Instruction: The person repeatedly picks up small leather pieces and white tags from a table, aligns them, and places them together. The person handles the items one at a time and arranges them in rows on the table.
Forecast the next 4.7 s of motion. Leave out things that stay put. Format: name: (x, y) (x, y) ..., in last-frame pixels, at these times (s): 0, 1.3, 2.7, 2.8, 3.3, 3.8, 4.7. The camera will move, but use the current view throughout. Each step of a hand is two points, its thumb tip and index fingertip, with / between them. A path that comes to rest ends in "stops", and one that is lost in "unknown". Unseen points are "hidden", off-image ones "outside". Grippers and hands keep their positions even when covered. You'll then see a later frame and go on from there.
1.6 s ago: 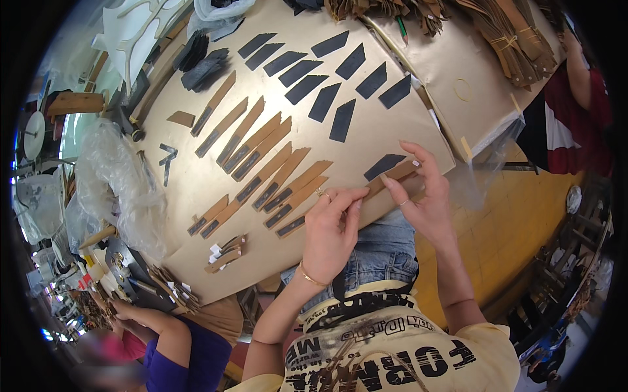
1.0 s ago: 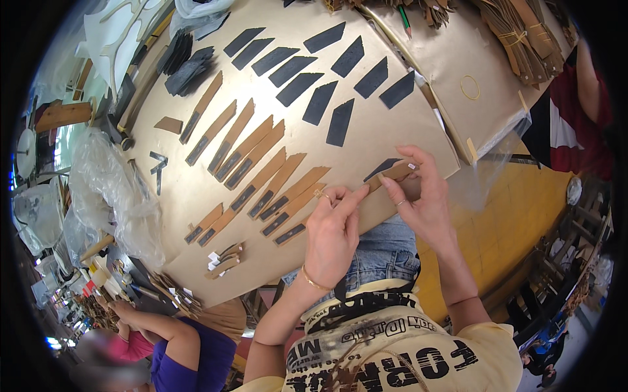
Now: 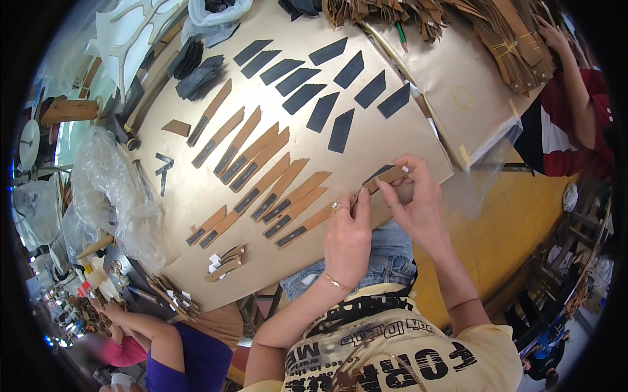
brown leather strip: (385, 179) (385, 174) (396, 159) (396, 159) (397, 160) (390, 165) (386, 165)
small white tag: hidden hidden hidden hidden hidden (278, 192) (371, 180)
left hand: (355, 217)/(363, 188) (355, 211)/(362, 188) (159, 203)/(147, 192) (118, 210)/(111, 203) (121, 202)/(121, 205) (253, 200)/(259, 183) (365, 180)/(362, 175)
right hand: (383, 183)/(394, 157) (385, 209)/(375, 186) (397, 166)/(397, 167) (398, 164)/(398, 166) (399, 169)/(401, 169) (388, 175)/(389, 167) (385, 184)/(385, 173)

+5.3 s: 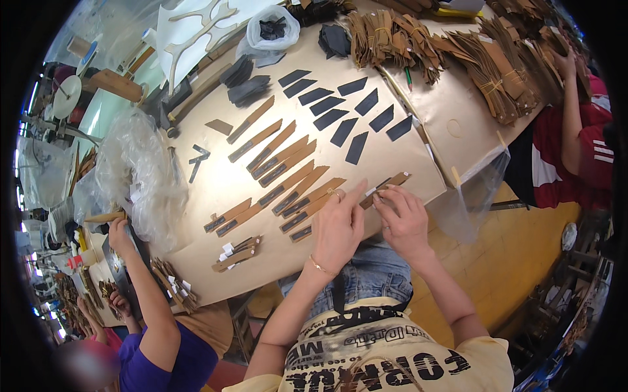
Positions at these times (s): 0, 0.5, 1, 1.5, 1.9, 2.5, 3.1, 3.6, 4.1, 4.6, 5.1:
brown leather strip: (385, 189) (387, 187) (370, 231) (245, 245) (250, 242) hidden hidden hidden hidden hidden hidden
small white tag: (371, 191) (322, 212) (274, 231) (233, 247) hidden hidden hidden hidden hidden hidden hidden
brown leather strip: (239, 220) (239, 220) (239, 220) (239, 220) (247, 214) (295, 214) (383, 223) (364, 192) (397, 182) (397, 158) (395, 154)
black leather piece: (399, 127) (399, 127) (399, 127) (399, 127) (399, 127) (399, 127) (399, 127) (393, 134) (391, 157) stops
black leather piece: (356, 148) (356, 148) (356, 148) (356, 148) (356, 148) (383, 189) stops
left hand: (358, 207)/(362, 186) (374, 204)/(373, 187) (336, 244)/(336, 236) (228, 242)/(223, 236) (237, 226)/(237, 219) (276, 227)/(285, 224) (366, 238)/(368, 231) (352, 214)/(352, 201) (377, 200)/(382, 185) (366, 184)/(372, 174) (368, 182)/(375, 169)
right hand: (386, 214)/(377, 199) (398, 183)/(400, 168) (380, 226)/(380, 213) (358, 215)/(356, 203) (372, 195)/(371, 171) (369, 224)/(379, 197) (385, 226)/(397, 184) (383, 173)/(391, 145) (413, 192)/(416, 148) (400, 169)/(412, 134) (397, 167)/(410, 134)

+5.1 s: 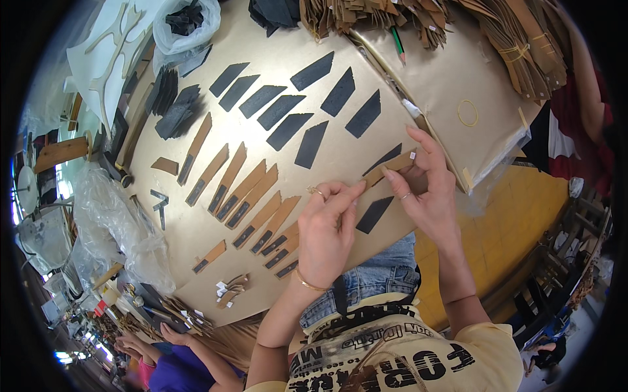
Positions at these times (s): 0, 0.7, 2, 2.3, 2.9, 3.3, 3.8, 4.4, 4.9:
brown leather strip: (386, 171) (384, 169) (382, 169) (382, 167) (390, 159) (389, 156) (389, 150) (401, 135) (399, 134)
black leather piece: (383, 158) (383, 158) (380, 159) (381, 158) (383, 156) (383, 153) (382, 148) (393, 140) (389, 142)
left hand: (353, 200)/(361, 183) (352, 206)/(366, 182) (353, 207)/(367, 180) (353, 199)/(363, 177) (354, 194)/(358, 176) (369, 185)/(364, 177) (371, 172)/(365, 171) (377, 158)/(366, 151) (128, 228)/(127, 233)
right hand: (391, 174)/(405, 128) (393, 172)/(409, 127) (407, 164)/(408, 138) (398, 190)/(390, 165) (384, 175)/(389, 161) (387, 169)/(392, 159) (388, 161)/(388, 154) (400, 138)/(401, 142) (402, 140)/(403, 145)

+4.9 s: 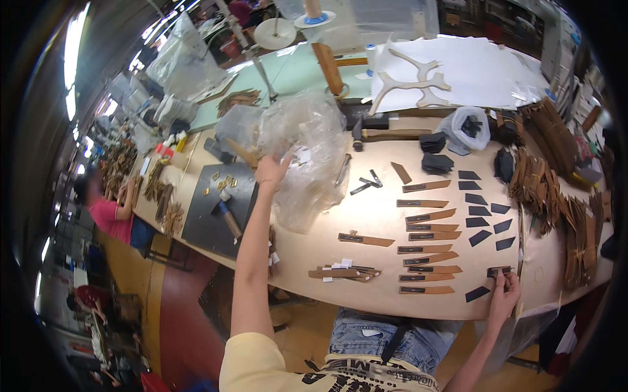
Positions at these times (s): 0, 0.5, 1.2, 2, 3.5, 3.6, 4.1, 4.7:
brown leather strip: (500, 270) (495, 272) (493, 271) (494, 269) (343, 265) (346, 264) hidden hidden
small white tag: hidden (279, 148) (476, 273) (483, 267) (330, 258) hidden hidden hidden
brown leather strip: (366, 239) (366, 239) (366, 239) (366, 239) (366, 239) (366, 239) (367, 229) (480, 314)
left hand: (287, 159)/(277, 159) (288, 147)/(285, 146) (478, 264)/(471, 263) (480, 262)/(475, 262) (338, 268)/(331, 258) (344, 248)/(339, 241) (355, 233)/(356, 230) (465, 314)/(468, 316)
right hand: (501, 273)/(499, 277) (495, 273)/(495, 273) (490, 274)/(492, 271) (479, 283)/(484, 272) (465, 282)/(472, 267) (462, 281)/(467, 268) (482, 299)/(488, 291) (485, 309)/(492, 294)

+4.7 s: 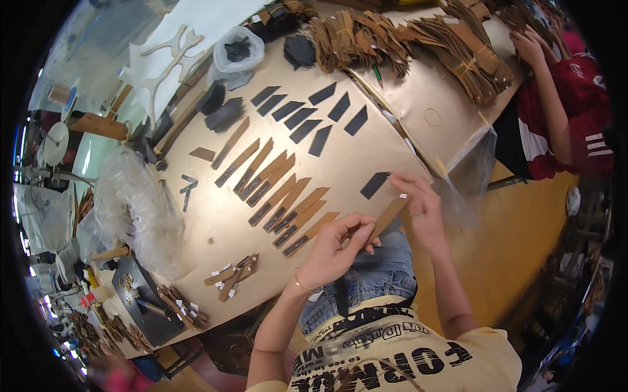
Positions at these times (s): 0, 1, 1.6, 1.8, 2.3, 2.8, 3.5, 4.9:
brown leather strip: (386, 218) (377, 187) (376, 186) (377, 185) (376, 187) (376, 187) (376, 187) (381, 182)
left hand: (369, 229)/(378, 225) (351, 224)/(363, 204) (354, 220)/(365, 199) (353, 221)/(365, 199) (354, 230)/(364, 201) (357, 227)/(362, 200) (358, 225)/(363, 200) (367, 200)/(363, 201)
right hand: (394, 201)/(389, 180) (376, 187)/(379, 159) (379, 185)/(382, 157) (379, 186)/(382, 158) (379, 183)/(383, 159) (385, 178)/(394, 152) (394, 184)/(388, 169) (385, 190)/(376, 184)

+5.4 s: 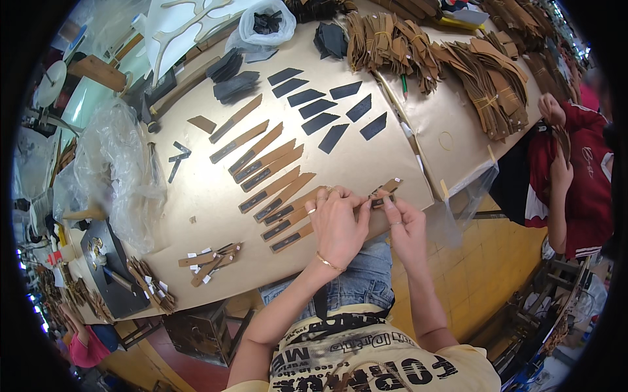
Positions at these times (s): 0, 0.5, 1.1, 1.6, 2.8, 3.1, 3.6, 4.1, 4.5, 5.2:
brown leather strip: (384, 192) (383, 194) (387, 189) (384, 193) (384, 191) (378, 194) (372, 196) (402, 201) (219, 253) (208, 257)
small white tag: hidden hidden (124, 183) (124, 189) (363, 201) (366, 196) (366, 196) hidden hidden hidden
left hand: (366, 203)/(361, 203) (363, 201)/(358, 197) (119, 186)/(116, 188) (123, 186)/(119, 186) (361, 188)/(354, 183) (359, 189)/(357, 183) (359, 213)/(360, 198) (389, 209)/(387, 200) (220, 256)/(220, 248) (126, 173)/(124, 176)
right hand: (386, 202)/(378, 195) (398, 193)/(388, 186) (402, 192)/(395, 179) (394, 198)/(390, 187) (380, 203)/(379, 195) (360, 218)/(366, 203) (385, 208)/(391, 188) (401, 202)/(408, 191) (349, 231)/(349, 210) (381, 227)/(383, 211)

